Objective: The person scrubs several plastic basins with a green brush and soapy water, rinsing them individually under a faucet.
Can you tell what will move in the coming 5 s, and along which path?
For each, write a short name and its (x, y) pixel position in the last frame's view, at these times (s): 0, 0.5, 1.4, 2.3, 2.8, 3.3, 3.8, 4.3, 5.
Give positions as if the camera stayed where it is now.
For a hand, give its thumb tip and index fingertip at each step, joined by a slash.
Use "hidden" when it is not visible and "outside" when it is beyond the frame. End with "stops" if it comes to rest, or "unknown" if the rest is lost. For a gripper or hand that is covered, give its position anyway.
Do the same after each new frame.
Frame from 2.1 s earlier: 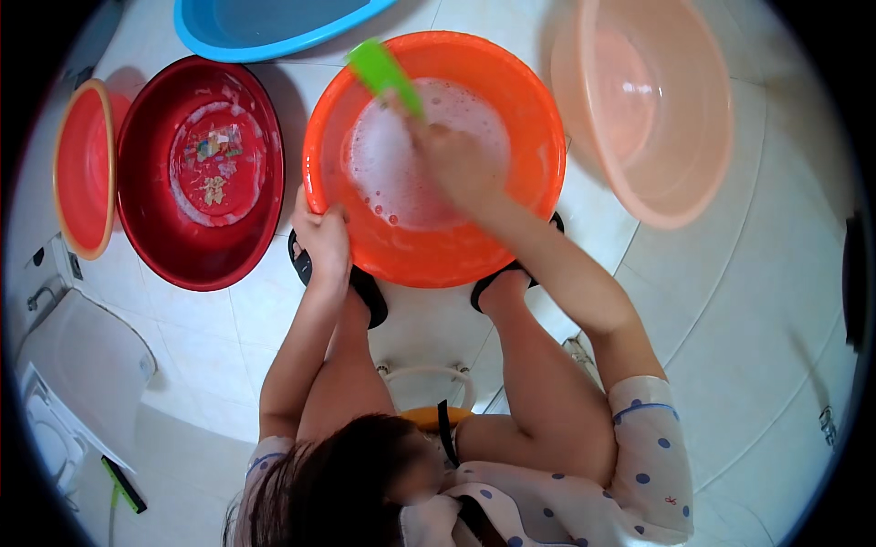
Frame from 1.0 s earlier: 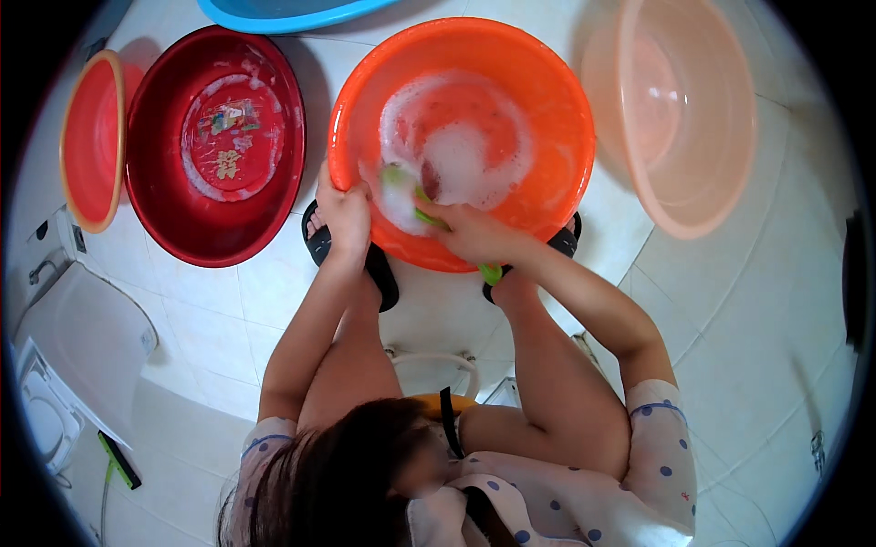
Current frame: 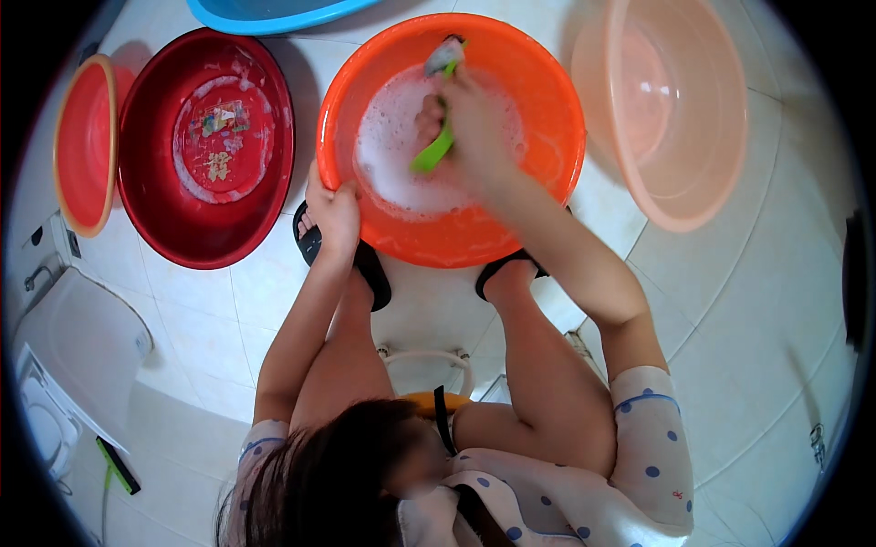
green scrub brush: (442, 101) (407, 104) (485, 126) (393, 227) (417, 214) (517, 195) (538, 60) (538, 53) (545, 102)
left hand: (350, 185)/(339, 150) (348, 183)/(337, 149) (352, 184)/(339, 149) (313, 161)/(336, 144) (348, 154)/(344, 144) (343, 171)/(334, 140) (340, 166)/(341, 132) (340, 176)/(335, 144) (343, 182)/(334, 150)
right hand: (434, 80)/(429, 69) (392, 122)/(422, 73) (492, 163)/(466, 125) (396, 231)/(380, 185) (416, 217)/(393, 185) (532, 219)/(502, 197) (584, 97)/(538, 63) (584, 91)/(530, 56) (522, 124)/(528, 79)

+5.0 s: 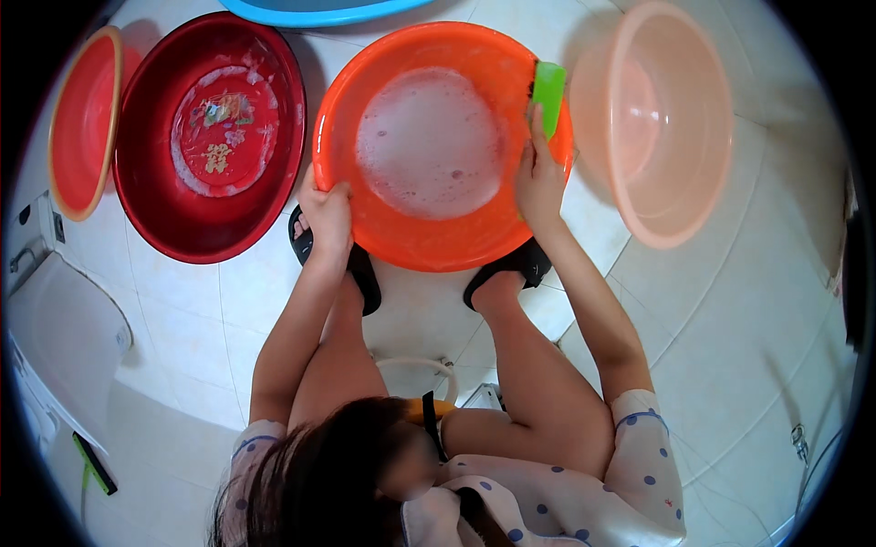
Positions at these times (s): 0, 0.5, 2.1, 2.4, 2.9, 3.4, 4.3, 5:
green scrub brush: (546, 120) (481, 154) (561, 138) (567, 109) (540, 83) (543, 179) (414, 261) (410, 204)
left hand: (345, 184)/(337, 152) (344, 182)/(338, 153) (340, 175)/(336, 145) (341, 174)/(334, 143) (341, 176)/(334, 142) (345, 178)/(341, 145) (360, 164)/(352, 153) (349, 168)/(340, 152)
right hand: (522, 140)/(532, 98) (487, 169)/(483, 124) (582, 169)/(574, 120) (576, 152)/(576, 104) (573, 130)/(557, 81) (570, 197)/(540, 159) (441, 282)/(422, 234) (424, 220)/(397, 188)

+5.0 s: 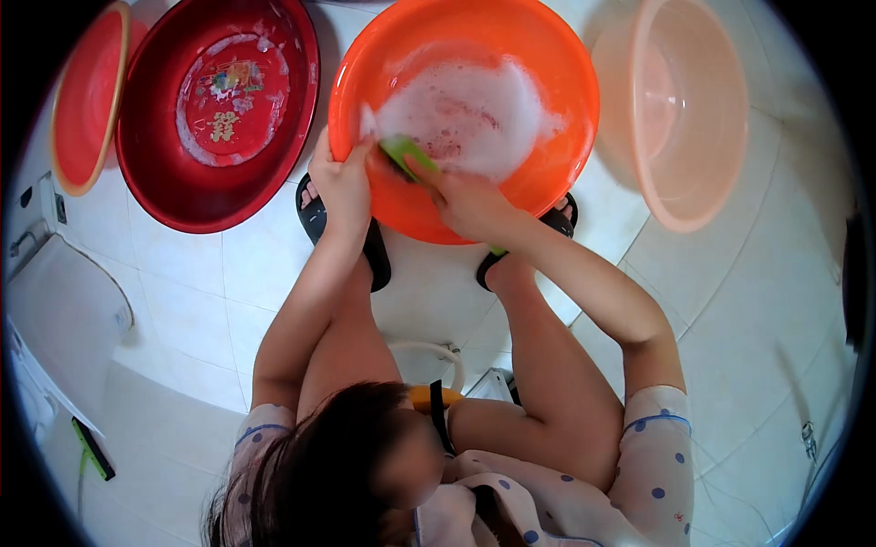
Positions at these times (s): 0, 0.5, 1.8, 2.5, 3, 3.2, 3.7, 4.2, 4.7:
green scrub brush: (427, 175) (515, 153) (420, 106) (446, 201) (534, 179) (556, 125) (571, 166) (560, 166) (564, 177)
left hand: (364, 134)/(355, 118) (361, 153)/(350, 117) (358, 125)/(351, 109) (328, 119)/(347, 111) (328, 119)/(345, 110) (326, 118)/(344, 110) (317, 133)/(344, 136) (95, 169)/(110, 164) (39, 227)/(45, 217)
right hand: (441, 192)/(413, 158) (522, 175)/(503, 136) (420, 127)/(411, 86) (440, 187)/(408, 162) (538, 193)/(508, 161) (572, 173)/(548, 132) (558, 187)/(595, 150) (535, 185)/(532, 180) (534, 200)/(536, 186)

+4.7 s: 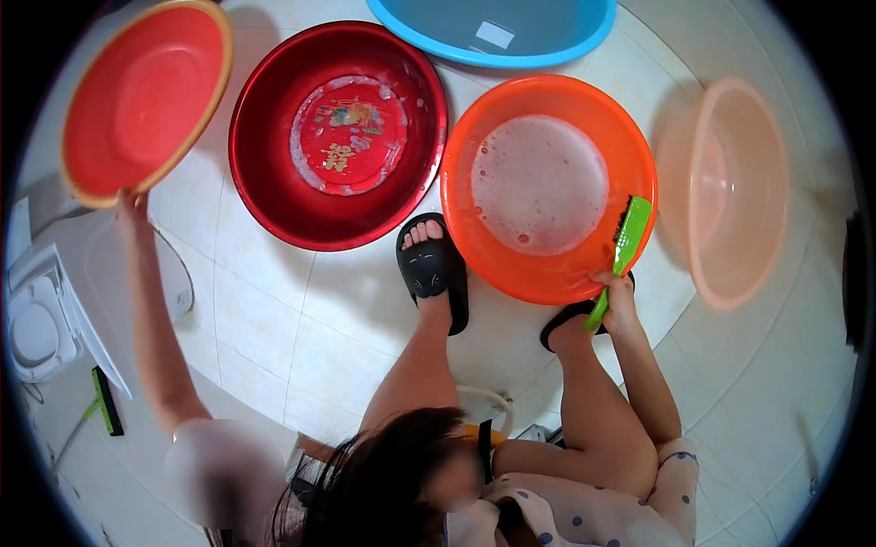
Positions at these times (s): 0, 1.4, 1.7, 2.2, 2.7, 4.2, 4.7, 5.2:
green scrub brush: (624, 253) (703, 284) (703, 333) (709, 268) (703, 226) (642, 206) (614, 213) (522, 213)
orange plastic basin: (549, 189) (628, 170) (631, 177) (649, 148) (631, 146) (534, 160) (299, 217) (284, 218)
pink basin with yellow rim: (146, 104) (537, 202) (542, 210) (557, 202) stops
left hand: (117, 189)/(125, 183) (453, 221)/(449, 216) (450, 221)/(440, 205) outside unknown
right hand: (596, 272)/(599, 259) (686, 286)/(698, 270) (716, 282)/(743, 265) (711, 276)/(742, 255) (700, 249)/(731, 224) (630, 237)/(634, 201) (620, 228)/(623, 189) (548, 234)/(533, 195)

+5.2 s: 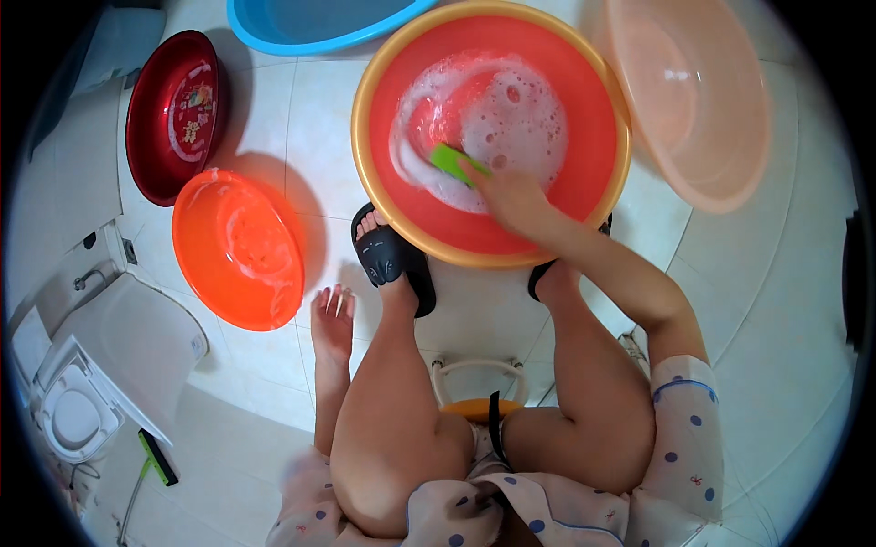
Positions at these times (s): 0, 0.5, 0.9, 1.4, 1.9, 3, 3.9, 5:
green scrub brush: (468, 171) (485, 94) (557, 162) (523, 215) (567, 125) (415, 181) (516, 46) (498, 107)
left hand: (312, 291)/(326, 282) (382, 121)/(366, 107) (382, 123)/(369, 112) (383, 123)/(371, 113) (383, 124)/(371, 114) (335, 124)/(368, 111) (387, 143)/(372, 115) (385, 144)/(371, 117)
right hand: (504, 184)/(474, 148) (504, 131)/(478, 95) (570, 186)/(543, 154) (534, 232)/(512, 207) (579, 147)/(557, 107) (424, 197)/(408, 155) (513, 79)/(505, 37) (485, 115)/(495, 80)

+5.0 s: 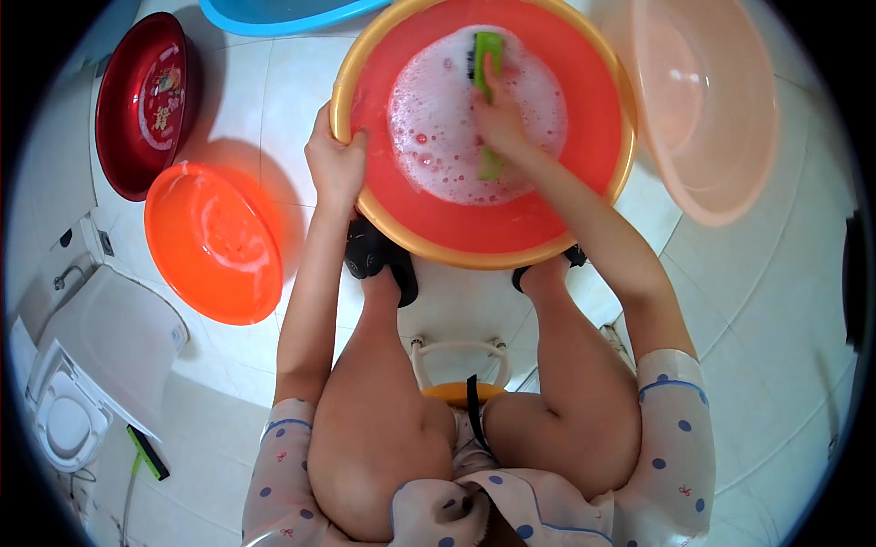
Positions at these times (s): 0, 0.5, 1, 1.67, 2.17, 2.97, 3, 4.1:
green scrub brush: (487, 89) (499, 48) (452, 80) (439, 89) (485, 209) (438, 177) (428, 171) (401, 200)
pink basin with yellow rim: (483, 127) (487, 128) (484, 126) (488, 127) (488, 127) (485, 127) (487, 127) (488, 145)
left hand: (363, 125)/(349, 97) (362, 125)/(348, 95) (347, 98)/(355, 98) (335, 101)/(354, 104) (334, 100)/(360, 96) (348, 98)/(359, 93) (348, 97)/(360, 91) (365, 80)/(380, 73)
right hand: (473, 96)/(486, 59) (476, 13)/(494, 34) (442, 47)/(437, 38) (415, 97)/(428, 51) (483, 216)/(448, 185) (438, 194)/(417, 161) (426, 184)/(411, 148) (439, 232)/(390, 216)

